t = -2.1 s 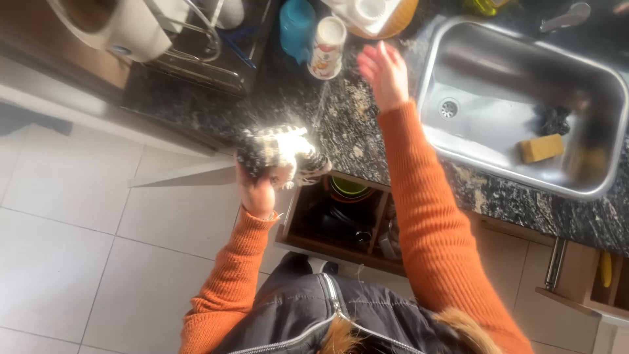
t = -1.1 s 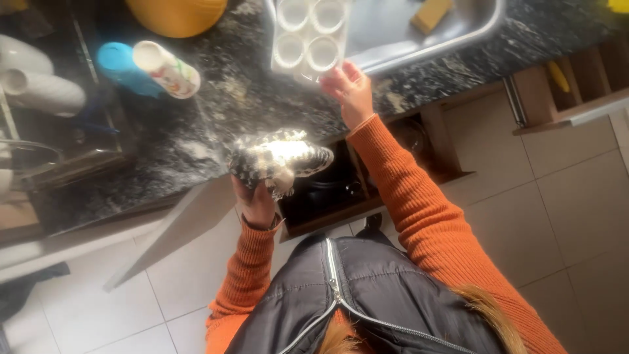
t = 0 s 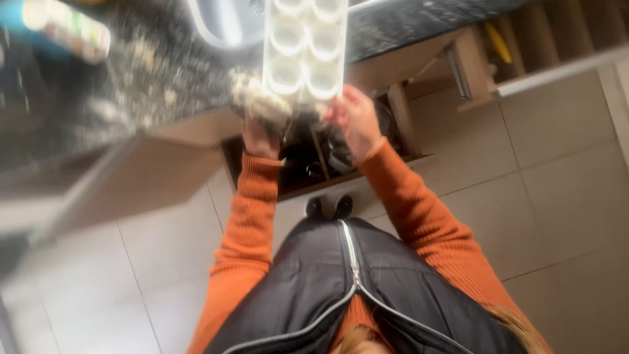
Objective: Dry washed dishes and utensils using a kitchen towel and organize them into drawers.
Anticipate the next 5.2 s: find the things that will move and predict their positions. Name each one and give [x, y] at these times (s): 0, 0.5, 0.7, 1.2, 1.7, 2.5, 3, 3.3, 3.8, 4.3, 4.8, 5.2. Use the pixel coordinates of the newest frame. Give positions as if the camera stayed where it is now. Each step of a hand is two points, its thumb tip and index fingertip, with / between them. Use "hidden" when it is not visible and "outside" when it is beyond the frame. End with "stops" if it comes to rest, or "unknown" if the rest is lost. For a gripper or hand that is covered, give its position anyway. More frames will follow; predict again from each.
black and cream checkered kitchen towel: [263, 101] [377, 111] [449, 100] [533, 47] outside outside outside outside outside outside outside [493, 174]
white plastic ravioli mold tray: [306, 41] [472, 34] [551, 25] outside outside outside outside hidden hidden hidden hidden hidden
left hand: [249, 111]/[253, 96] [352, 104]/[367, 99] [439, 97]/[443, 82] [537, 38]/[531, 22] outside outside outside outside outside outside [531, 11]/outside [488, 196]/[473, 181]
right hand: [335, 101]/[327, 93] [464, 102]/[459, 97] [513, 110]/[509, 100] [589, 53]/[582, 40] outside outside outside outside outside outside outside [493, 111]/[478, 111]

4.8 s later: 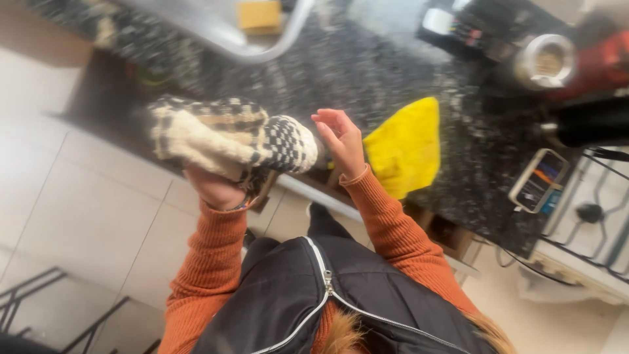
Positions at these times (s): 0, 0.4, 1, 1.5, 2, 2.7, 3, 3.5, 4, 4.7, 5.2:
black and cream checkered kitchen towel: [231, 139] [60, 259] outside outside outside outside outside outside outside outside outside
left hand: [188, 152]/[210, 131] [19, 272]/[37, 249] outside outside outside outside outside outside outside outside outside
right hand: [320, 124]/[320, 111] [149, 210]/[146, 199] outside outside outside outside outside outside outside outside outside

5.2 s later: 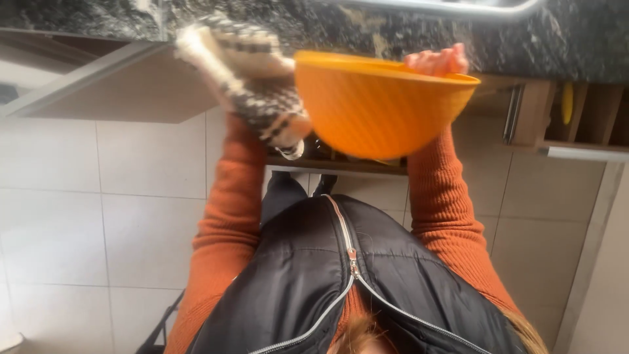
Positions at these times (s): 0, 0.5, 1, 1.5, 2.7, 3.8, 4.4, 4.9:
black and cream checkered kitchen towel: [251, 79] [188, 71] [162, 47] [164, 61] [194, 2] [180, 41] [153, 43] outside
orange plastic bowl: [381, 102] outside outside stops
left hand: [240, 60]/[258, 35] [142, 48]/[169, 31] [124, 50]/[147, 34] [138, 67]/[143, 47] outside [145, 14]/[157, 13] [119, 10]/[133, 2] [102, 24]/outside
right hand: [460, 53]/[445, 77] [383, 39]/[385, 57] outside outside outside outside outside/[190, 14] [122, 25]/[173, 20]

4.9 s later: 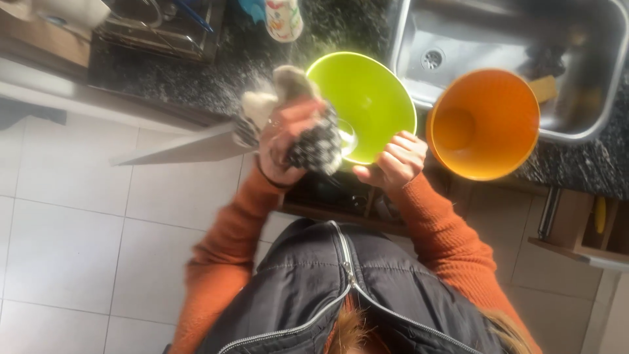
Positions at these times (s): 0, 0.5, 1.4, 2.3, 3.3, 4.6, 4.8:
black and cream checkered kitchen towel: [300, 128] [349, 161] [332, 249] [300, 96] [287, 118] stops
orange plastic bowl: [484, 124] [484, 124] [484, 124] [484, 124] [462, 168] [416, 190] [407, 188]
lime green plastic bowl: [362, 106] [378, 215] [371, 225] [507, 117] [458, 155] [406, 200] [397, 197]
left hand: [324, 153]/[318, 125] [371, 205]/[387, 194] [381, 249]/[377, 237] [308, 90]/[306, 64] [426, 132]/[419, 136] [388, 196]/[382, 186] [376, 204]/[376, 193]
right hand: [352, 163]/[374, 152] [375, 248]/[391, 226] [401, 284]/[430, 256] [489, 151]/[499, 158] [517, 165]/[514, 164] [423, 210]/[432, 208] [415, 213]/[424, 208]

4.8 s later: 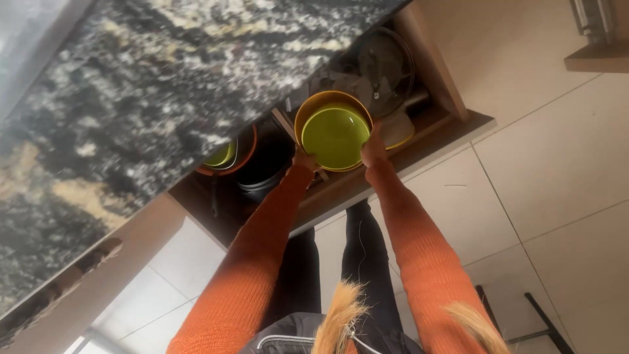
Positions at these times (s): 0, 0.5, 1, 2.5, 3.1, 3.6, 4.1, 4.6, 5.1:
black and cream checkered kitchen towel: [64, 280] [64, 280] [64, 280] [64, 280] [64, 280] [64, 280] [64, 280] [13, 256] outside
orange plastic bowl: [333, 118] [324, 98] [337, 97] hidden hidden hidden hidden hidden hidden
lime green plastic bowl: [335, 137] [323, 115] [324, 110] hidden hidden hidden hidden hidden hidden
left hand: [322, 163]/[313, 149] [312, 137]/[299, 131] [312, 145]/[304, 141] outside outside outside unknown
right hand: [367, 142]/[376, 122] [348, 120]/[367, 104] [347, 123]/[369, 111] outside outside outside outside outside outside

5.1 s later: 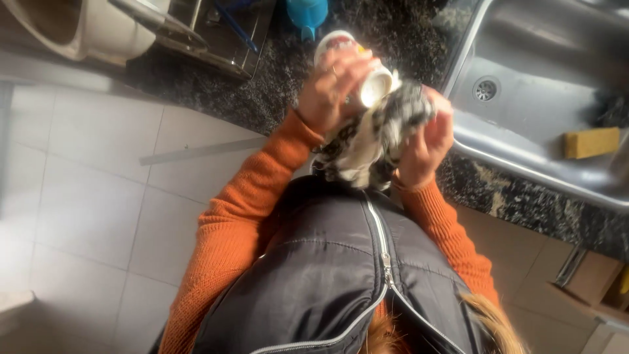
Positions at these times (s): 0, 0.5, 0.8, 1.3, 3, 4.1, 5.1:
black and cream checkered kitchen towel: [375, 136] [382, 117] [368, 141] [347, 125] [339, 123] [344, 140] [359, 165]
white cup with colorful print: [356, 69] [347, 85] [357, 108] [258, 25] hidden hidden hidden
large kitchen knife with dark handle: hidden hidden hidden hidden hidden [390, 78] [388, 92]
left hand: [372, 98]/[372, 64] [358, 108]/[360, 82] [367, 134]/[350, 88] [310, 46]/[291, 23] outside [348, 138]/[346, 122] unknown
right hand: [409, 117]/[413, 100] [418, 92]/[404, 83] [400, 92]/[381, 92] [380, 99]/[373, 96] [374, 106]/[366, 113] [378, 123]/[355, 117] [387, 108]/[381, 121]

